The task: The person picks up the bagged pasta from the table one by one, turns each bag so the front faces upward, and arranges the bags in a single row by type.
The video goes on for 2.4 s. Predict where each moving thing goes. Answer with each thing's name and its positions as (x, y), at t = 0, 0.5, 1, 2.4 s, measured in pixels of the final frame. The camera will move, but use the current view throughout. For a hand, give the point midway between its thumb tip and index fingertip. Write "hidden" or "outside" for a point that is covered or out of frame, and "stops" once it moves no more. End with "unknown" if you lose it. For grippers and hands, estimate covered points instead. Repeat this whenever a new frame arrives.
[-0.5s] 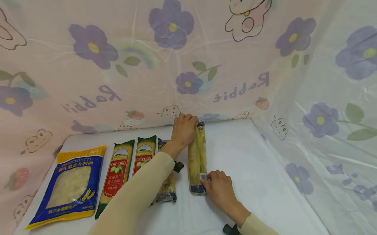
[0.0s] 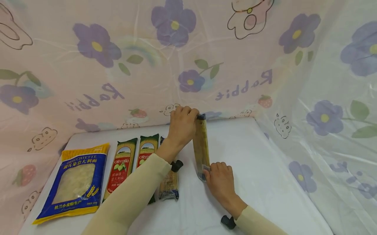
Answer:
clear spaghetti bag with dark blue label and ends: (201, 147) (195, 146) (189, 150) (190, 162)
left hand: (199, 114) (194, 116) (185, 116) (183, 128)
right hand: (210, 173) (202, 174) (199, 173) (202, 179)

